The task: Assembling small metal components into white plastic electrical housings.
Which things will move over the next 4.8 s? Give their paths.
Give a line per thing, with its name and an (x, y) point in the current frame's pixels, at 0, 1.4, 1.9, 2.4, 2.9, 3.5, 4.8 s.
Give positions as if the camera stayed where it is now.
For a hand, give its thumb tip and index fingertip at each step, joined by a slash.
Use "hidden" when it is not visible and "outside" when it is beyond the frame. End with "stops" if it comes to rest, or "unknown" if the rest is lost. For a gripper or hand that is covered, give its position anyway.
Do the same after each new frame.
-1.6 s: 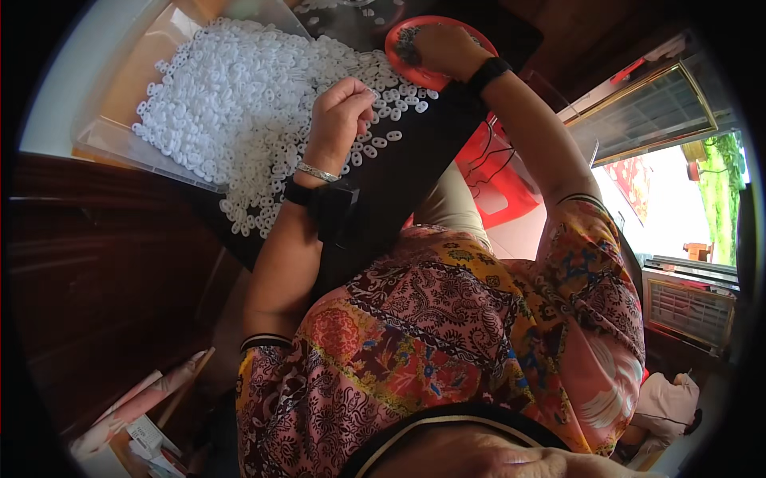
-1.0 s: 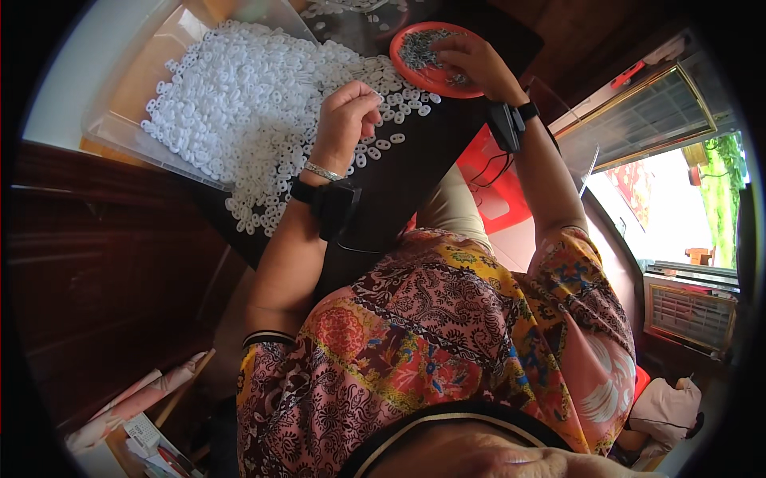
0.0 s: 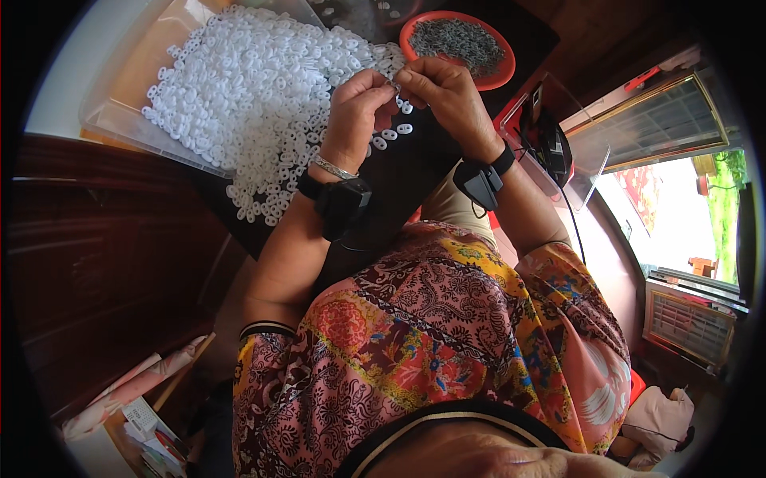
white oval plastic housing: (434, 101) (434, 101) (434, 101) (434, 101) (403, 128) (397, 87) (403, 79)
left hand: (388, 85)/(395, 96) (393, 87)/(398, 99) (391, 88)/(394, 104) (370, 80)/(377, 89) (353, 75)/(358, 82) (363, 80)/(367, 89) (384, 92)/(389, 100)
right hand: (401, 73)/(398, 82) (403, 76)/(402, 84) (397, 80)/(400, 88) (400, 76)/(400, 67) (410, 127)/(406, 114) (406, 81)/(397, 78) (411, 82)/(405, 74)

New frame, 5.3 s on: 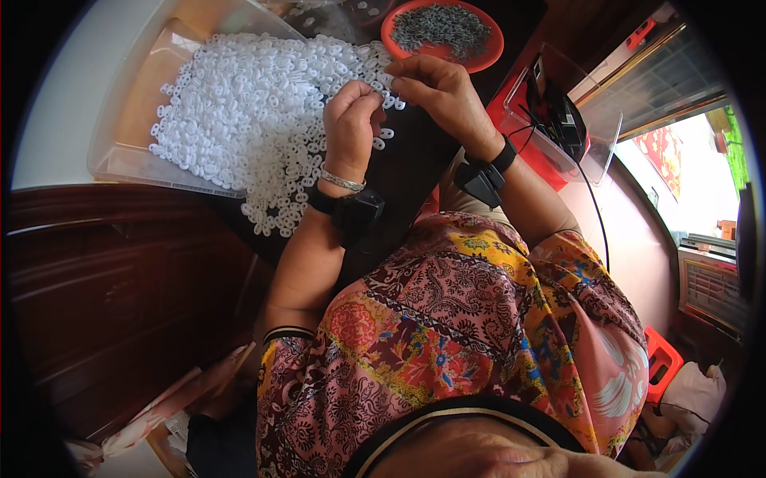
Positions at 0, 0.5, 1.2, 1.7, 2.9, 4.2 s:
white oval plastic housing: (387, 79) (381, 88) (390, 97) (404, 95) (396, 128) hidden
left hand: (376, 95)/(380, 103) (375, 94)/(386, 102) (378, 88)/(393, 97) (390, 97)/(391, 97) (382, 128)/(374, 122) (270, 86)/(283, 94)
right hand: (397, 84)/(391, 71) (391, 97)/(385, 83) (390, 114)/(390, 86) (403, 111)/(395, 83) (394, 144)/(381, 124) (352, 119)/(348, 112)

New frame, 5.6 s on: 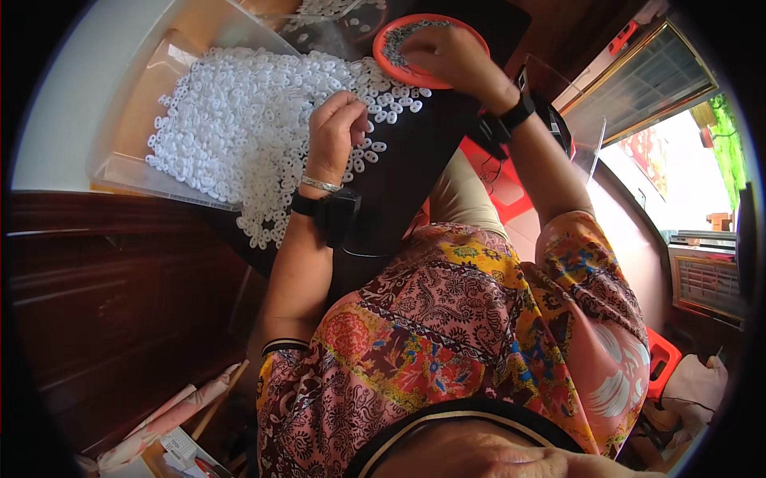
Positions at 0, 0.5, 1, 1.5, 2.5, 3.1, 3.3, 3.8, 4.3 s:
small white plastic insert: (360, 102) (356, 99) (356, 97) (359, 97) (371, 103) (372, 102) (372, 102) (365, 99) (342, 96)
left hand: (358, 102)/(367, 117) (353, 102)/(362, 112) (352, 99)/(361, 111) (356, 100)/(365, 113) (369, 103)/(377, 118) (371, 104)/(377, 120) (371, 105)/(376, 122) (365, 104)/(371, 121) (337, 97)/(346, 113)
right hand: (411, 58)/(406, 49) (419, 58)/(421, 56) (424, 59)/(424, 58) (419, 42)/(416, 39) (377, 92)/(376, 95) (379, 94)/(379, 95) (378, 97)/(379, 99) (374, 95)/(377, 97) (388, 143)/(384, 132)

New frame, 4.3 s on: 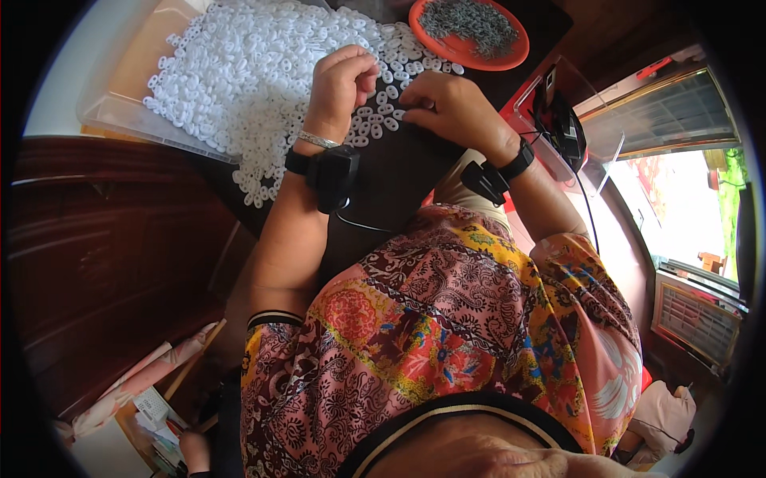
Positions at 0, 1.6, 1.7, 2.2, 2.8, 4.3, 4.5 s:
white oval plastic housing: (400, 115) (415, 69) (416, 70) (417, 72) (417, 75) (432, 83) (437, 88)
small white plastic insert: (373, 55) (410, 74) (411, 75) hidden hidden hidden hidden
left hand: (368, 55)/(374, 73) (410, 76)/(410, 96) (409, 76)/(410, 96) (412, 79)/(415, 97) (413, 83)/(415, 98) (428, 89)/(421, 76) (436, 98)/(426, 81)
right hand: (412, 114)/(410, 101) (424, 77)/(423, 79) (424, 78)/(423, 79) (424, 79)/(418, 62) (425, 83)/(420, 67) (445, 95)/(433, 72) (449, 100)/(436, 79)

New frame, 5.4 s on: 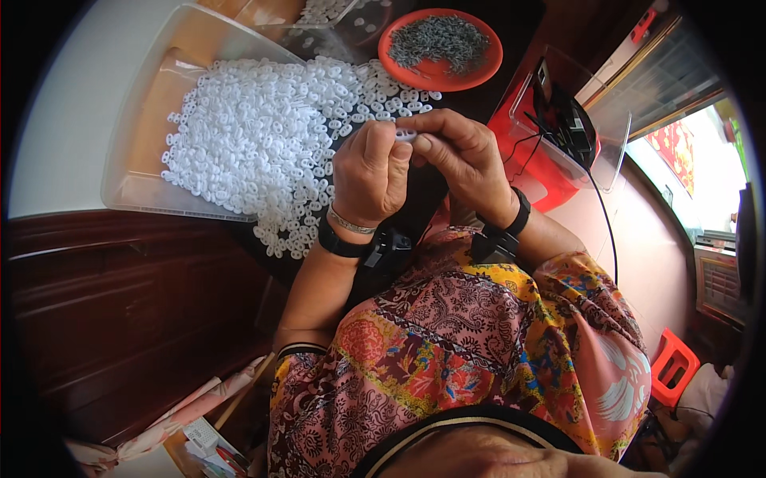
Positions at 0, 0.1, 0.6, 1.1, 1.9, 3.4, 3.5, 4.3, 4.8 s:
small white plastic insert: hidden hidden hidden hidden hidden hidden (349, 105) (367, 106) (340, 104)
left hand: (407, 141)/(399, 139) (403, 140)/(395, 139) (321, 112)/(328, 109) (272, 108)/(281, 109) (267, 109)/(276, 112) (294, 101)/(304, 106) (311, 100)/(320, 106) (366, 111)/(370, 119) (334, 104)/(349, 114)
right hand: (415, 143)/(401, 126) (412, 140)/(397, 124) (329, 20)/(321, 6) (353, 104)/(347, 97) (374, 113)/(371, 112) (367, 112)/(363, 108) (361, 104)/(353, 99) (375, 110)/(375, 106) (411, 73)/(407, 65)

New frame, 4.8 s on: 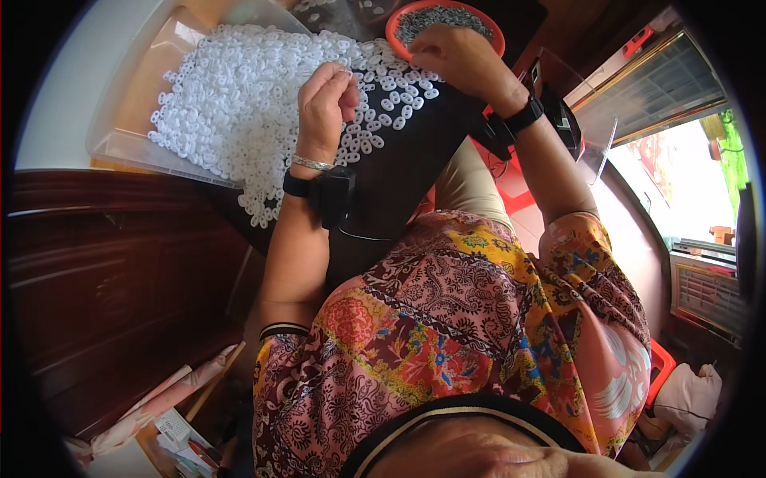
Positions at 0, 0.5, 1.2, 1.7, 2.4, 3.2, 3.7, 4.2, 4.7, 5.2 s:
white oval plastic housing: hidden hidden hidden hidden hidden hidden (389, 100) (392, 80) (394, 80) (379, 74)
small white plastic insert: (349, 74) (346, 73) (364, 75) (373, 73) (377, 76) (365, 78) (345, 74) (363, 76) stops
left hand: (344, 72)/(357, 84) (346, 74)/(353, 87) (361, 75)/(370, 90) (369, 77)/(381, 89) (375, 78)/(385, 91) (362, 77)/(369, 89) (338, 70)/(349, 78) (354, 74)/(365, 85) (364, 77)/(375, 87) (366, 77)/(379, 86)
right hand: (419, 54)/(416, 47) (445, 41)/(441, 37) (426, 31)/(432, 42) (389, 61)/(384, 68) (386, 68)/(382, 70) (390, 78)/(390, 77) (390, 103)/(387, 92) (401, 72)/(387, 71) (403, 71)/(390, 70) (395, 68)/(389, 68)

